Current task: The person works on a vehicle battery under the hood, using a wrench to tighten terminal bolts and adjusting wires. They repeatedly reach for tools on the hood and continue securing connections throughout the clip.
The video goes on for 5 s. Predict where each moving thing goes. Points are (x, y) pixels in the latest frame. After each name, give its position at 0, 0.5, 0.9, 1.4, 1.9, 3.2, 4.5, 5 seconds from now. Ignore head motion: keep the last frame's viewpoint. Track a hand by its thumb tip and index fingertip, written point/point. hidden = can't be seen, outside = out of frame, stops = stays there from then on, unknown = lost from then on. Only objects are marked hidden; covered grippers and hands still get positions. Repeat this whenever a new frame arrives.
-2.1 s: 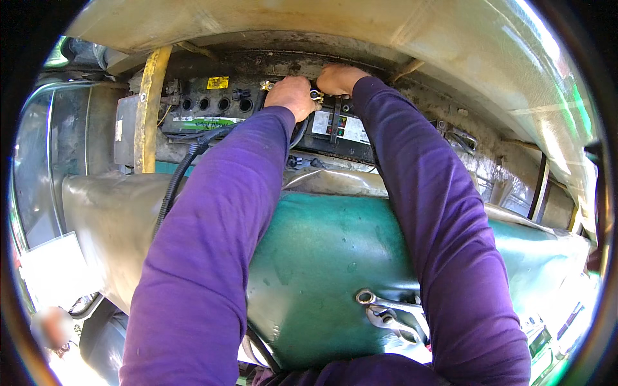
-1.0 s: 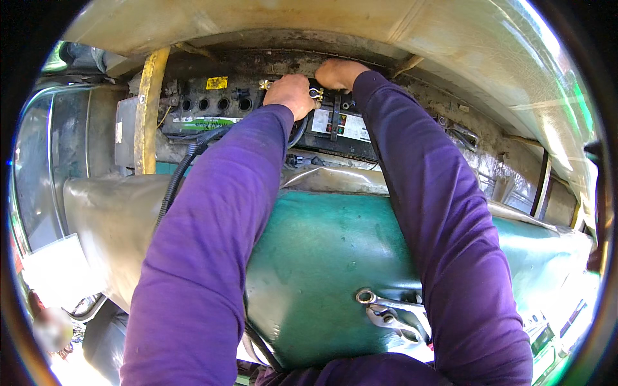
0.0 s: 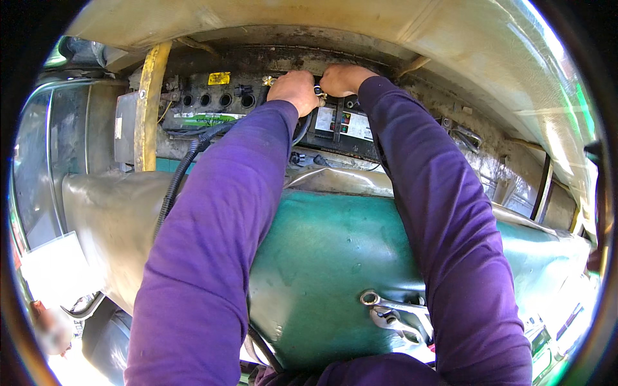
long silver combination wrench: (400, 306) (400, 306) (400, 306) (400, 306) (400, 306) (400, 306) (400, 306) (377, 300)
silver slip-joint pliers: (395, 324) (395, 324) (395, 324) (395, 324) (395, 324) (332, 76) (363, 341) (365, 340)
right hand: (324, 84)/(332, 85) (323, 84)/(332, 82) (324, 83)/(333, 81) (323, 79)/(330, 78) (423, 336)/(443, 327) (342, 95)/(348, 86) (383, 355)/(393, 342) (394, 309)/(400, 303)

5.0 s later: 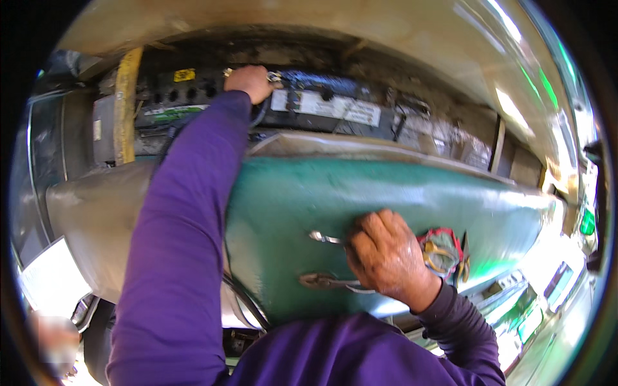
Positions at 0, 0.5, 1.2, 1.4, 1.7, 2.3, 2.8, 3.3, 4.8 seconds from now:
long silver combination wrench: (338, 241) (300, 68) (291, 70) (289, 71) (286, 72) (287, 71) (293, 72) hidden (288, 72)
right hand: (355, 249)/(359, 243) (309, 79)/(311, 72) (286, 76)/(292, 76) (293, 71)/(294, 70) (296, 77)/(296, 76) (298, 77)/(298, 73) (308, 77)/(300, 71) (298, 71)/(295, 68) (309, 78)/(297, 71)

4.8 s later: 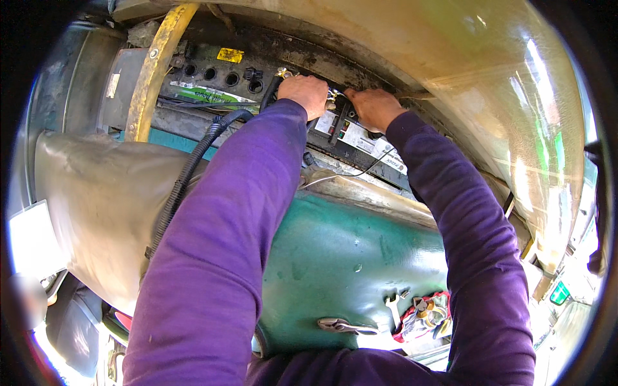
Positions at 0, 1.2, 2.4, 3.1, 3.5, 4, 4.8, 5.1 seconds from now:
long silver combination wrench: (342, 95) (341, 94) (379, 120) (359, 101) (344, 94) stops
left hand: (324, 105)/(312, 97) (324, 105)/(312, 97) (325, 100)/(293, 86) (333, 108)/(307, 99) stops
right hand: (361, 108)/(350, 96) (351, 103)/(353, 104) (382, 134)/(383, 130) (372, 115)/(369, 109) (364, 108)/(354, 97) (351, 94)/(352, 92) (361, 108)/(359, 104) (348, 103)/(344, 100)

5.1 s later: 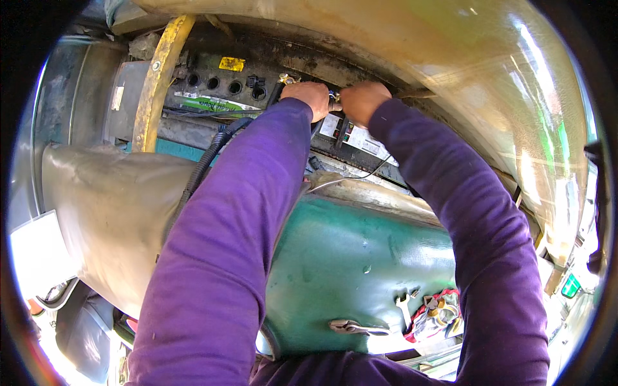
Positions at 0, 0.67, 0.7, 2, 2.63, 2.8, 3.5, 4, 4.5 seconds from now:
right hand: (351, 105)/(347, 102) (353, 112)/(349, 107) (350, 111)/(346, 107) (358, 113)/(354, 108) (360, 117)/(355, 107) (347, 114)/(345, 110) (356, 108)/(354, 102) (365, 114)/(354, 104) (348, 114)/(348, 110)

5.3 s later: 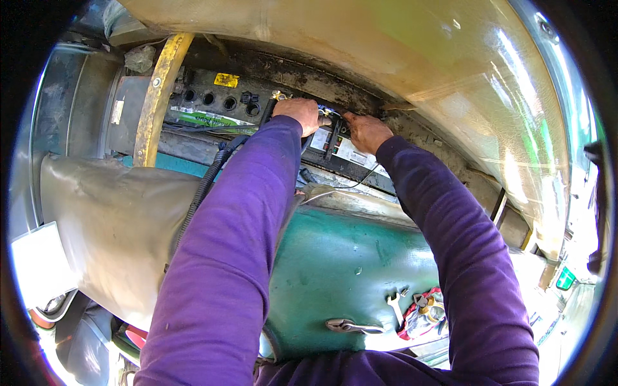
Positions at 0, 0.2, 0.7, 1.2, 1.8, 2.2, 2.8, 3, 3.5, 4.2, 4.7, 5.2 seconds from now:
right hand: (353, 128)/(345, 116) (346, 125)/(342, 115) (351, 123)/(348, 113) (355, 128)/(344, 115) (344, 126)/(344, 118) (344, 115)/(349, 115) (347, 126)/(345, 118) (347, 129)/(348, 120) (329, 123)/(336, 121) (348, 125)/(345, 117) (343, 124)/(348, 127) (351, 127)/(352, 119)

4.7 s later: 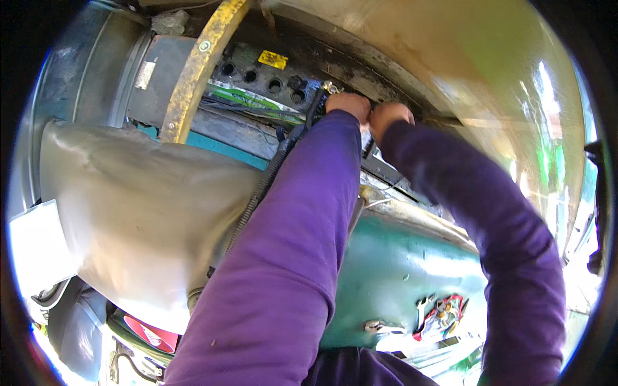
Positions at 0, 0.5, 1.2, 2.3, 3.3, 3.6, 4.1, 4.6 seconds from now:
long silver combination wrench: (378, 114) (381, 114) (379, 114) (376, 114) (422, 211) (436, 259) (390, 317) (390, 317)
left hand: (368, 120)/(357, 114) (374, 123)/(352, 112) (373, 123)/(352, 113) (372, 123)/(348, 114) (368, 120)/(342, 109) (371, 122)/(343, 102) (347, 84)/(317, 68) (351, 71)/(325, 62)
right hand: (383, 126)/(386, 130) (391, 131)/(391, 123) (387, 136)/(388, 123) (385, 136)/(384, 123) (393, 118)/(391, 115) (442, 274)/(449, 267) (405, 307)/(415, 294) (393, 137)/(394, 131)

